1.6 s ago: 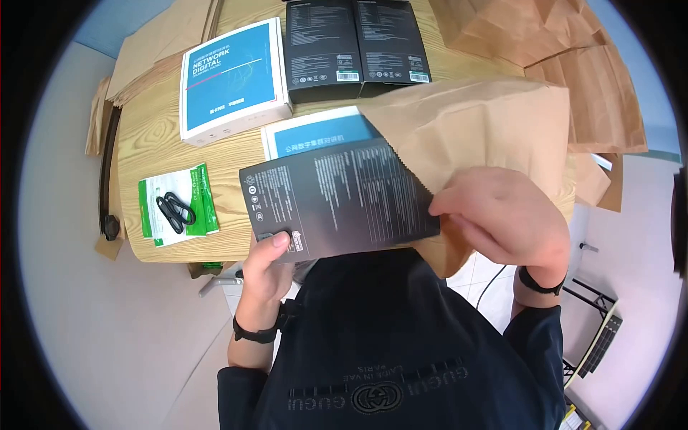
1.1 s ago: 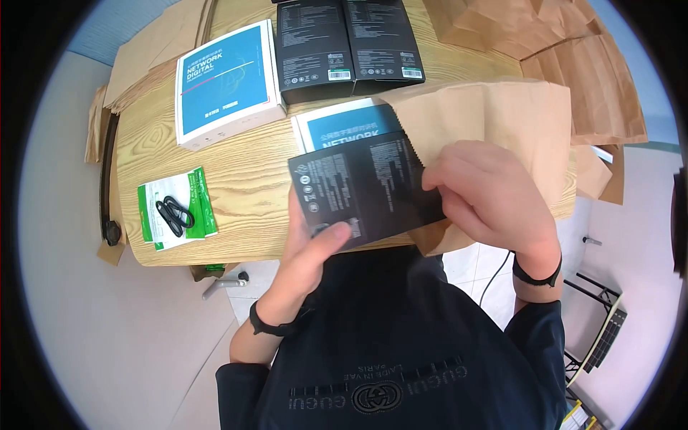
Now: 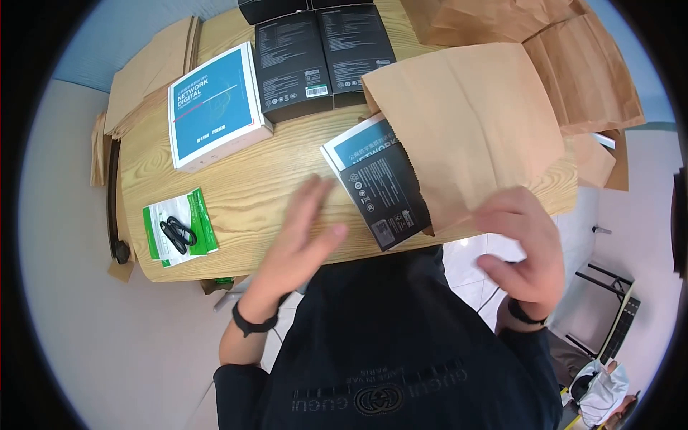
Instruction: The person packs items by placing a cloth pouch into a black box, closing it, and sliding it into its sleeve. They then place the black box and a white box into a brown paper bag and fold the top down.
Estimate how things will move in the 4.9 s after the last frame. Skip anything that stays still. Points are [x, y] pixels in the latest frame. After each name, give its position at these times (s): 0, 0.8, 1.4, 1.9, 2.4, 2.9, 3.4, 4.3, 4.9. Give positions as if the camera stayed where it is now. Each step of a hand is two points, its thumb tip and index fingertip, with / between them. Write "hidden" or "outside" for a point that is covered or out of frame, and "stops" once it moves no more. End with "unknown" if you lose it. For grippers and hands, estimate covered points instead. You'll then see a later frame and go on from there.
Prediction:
black product box: [387, 197] [420, 204] [518, 266] [541, 110] [500, 104] hidden hidden hidden hidden
white and blue box: [357, 145] [379, 163] [394, 245] [493, 141] [470, 151] hidden hidden hidden hidden
brown paper bag: [468, 131] [499, 128] [567, 165] [555, 158] [528, 116] [518, 134] [515, 132] [557, 73] [513, 66]
left hand: [343, 234]/[315, 170] [402, 135]/[394, 109] [395, 120]/[407, 135] outside/[441, 35] [413, 277]/[473, 53] [460, 90]/[475, 74] [436, 137]/[426, 61] [516, 137]/[512, 87] [191, 168]/[178, 131]
right hand: [472, 255]/[482, 223] [460, 230]/[470, 201] [541, 278]/[547, 254] [623, 192]/[613, 191] [532, 210]/[584, 152] [547, 163]/[559, 145] [548, 175]/[558, 160] [558, 117]/[589, 107] [449, 177]/[447, 143]

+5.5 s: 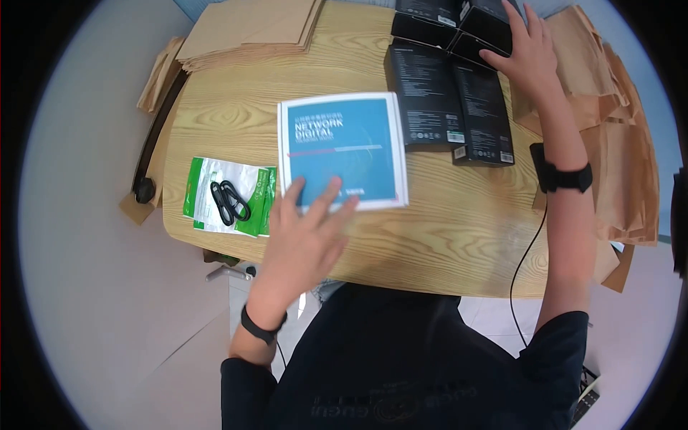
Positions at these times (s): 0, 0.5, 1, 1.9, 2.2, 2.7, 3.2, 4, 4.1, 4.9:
white and blue box: [342, 150] [347, 198] [348, 205] [350, 241] [349, 165] stops
black product box: [489, 21] [498, 55] [348, 195] [342, 180] [347, 211] [353, 208] stops
brown paper bag: hidden hidden hidden hidden [265, 31] [268, 14] outside [492, 269] [509, 281] [496, 303]
left hand: [335, 239]/[354, 199] [342, 281]/[360, 253] [316, 281]/[309, 257] [282, 175]/[262, 141] [285, 183]/[275, 151] [256, 47]/[242, 26] [198, 3]/[188, 16] [467, 334]/[491, 310] [453, 322]/[464, 272] [470, 306]/[460, 294]
right hand: [504, 52]/[513, 9] [503, 105]/[517, 56] [388, 274]/[363, 259] [406, 246]/[423, 189] [407, 264]/[414, 216] [434, 275]/[435, 243] [472, 287]/[471, 262] [531, 280]/[541, 255] [539, 287]/[550, 262] [519, 294]/[541, 241]

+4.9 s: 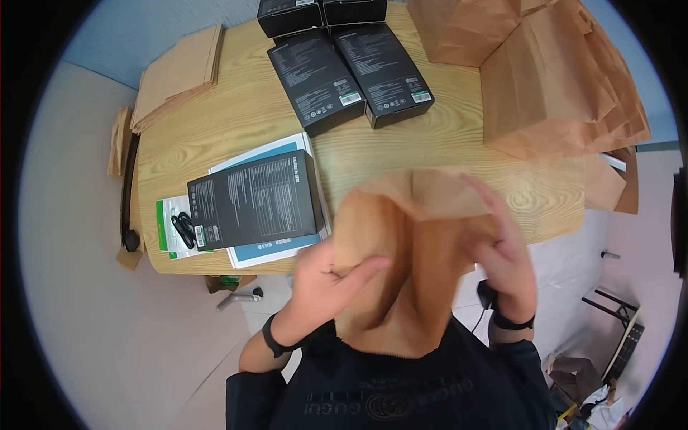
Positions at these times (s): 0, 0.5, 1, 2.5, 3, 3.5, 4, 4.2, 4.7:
white and blue box: [269, 248] [269, 248] [269, 248] [269, 248] [269, 248] [269, 248] [269, 248] [269, 248] [280, 238]
brown paper bag: [414, 258] [464, 260] [396, 260] [369, 270] [425, 232] [397, 241] [404, 219] [387, 212] [392, 204]
left hand: [391, 268]/[378, 257] [336, 268]/[330, 266] [408, 314]/[425, 296] [402, 269]/[419, 248] [397, 287]/[413, 265] [402, 325]/[426, 272] [391, 290]/[405, 253] [214, 283]/[195, 252] [227, 241]/[227, 226]
right hand: [468, 241]/[473, 169] [568, 272]/[588, 199] [450, 295]/[419, 238] [445, 194]/[439, 180] [523, 154]/[516, 152] [483, 230]/[488, 177] [417, 303]/[419, 280] [417, 297]/[436, 276] [403, 311]/[455, 267]

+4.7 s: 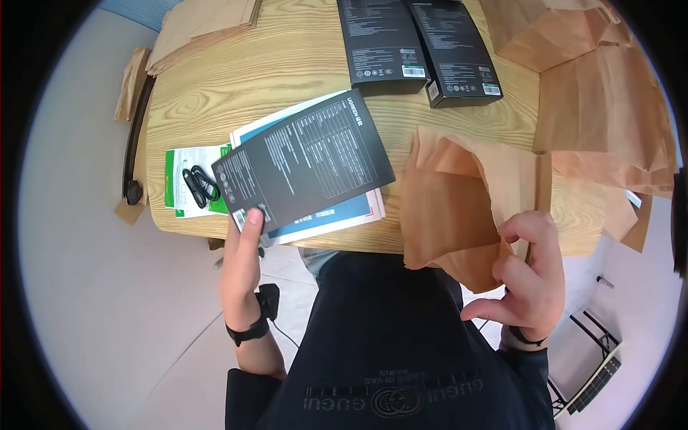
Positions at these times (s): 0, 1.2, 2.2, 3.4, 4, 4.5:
white and blue box: [323, 215] [296, 139] [369, 211] [394, 174] [401, 183] [392, 224]
black product box: [304, 161] [317, 191] [325, 291] [420, 248] [420, 248] [427, 276]
brown paper bag: [473, 204] [480, 191] [474, 201] [485, 211] [501, 209] [494, 201]
left hand: [252, 208]/[249, 187] [274, 231]/[271, 206] [243, 287]/[280, 249] [409, 269]/[383, 198] [408, 181]/[436, 135] [407, 215]/[409, 183]
right hand: [455, 317]/[514, 281] [453, 270]/[477, 249] [445, 350]/[475, 309] [543, 238]/[548, 203] [543, 294]/[545, 284] [441, 302]/[457, 269]

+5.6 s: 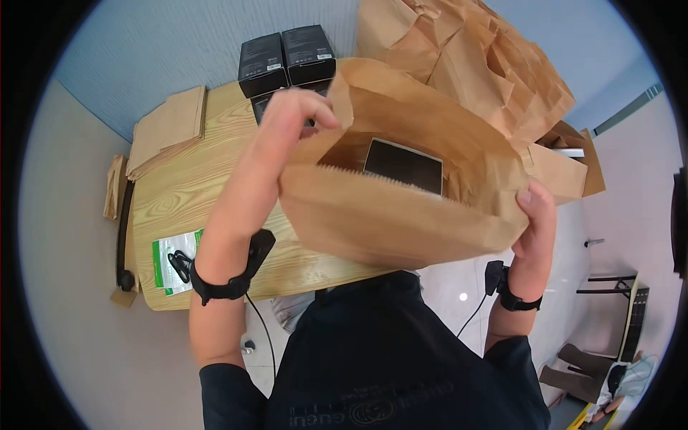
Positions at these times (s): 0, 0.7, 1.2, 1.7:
brown paper bag: [403, 183] [377, 207] [379, 212] [441, 197]
left hand: [314, 130]/[323, 115] [325, 228]/[331, 180] [319, 203]/[324, 186] [335, 203]/[328, 159]
right hand: [523, 194]/[499, 185] [434, 232]/[446, 180] [422, 228]/[423, 203] [478, 239]/[480, 230]

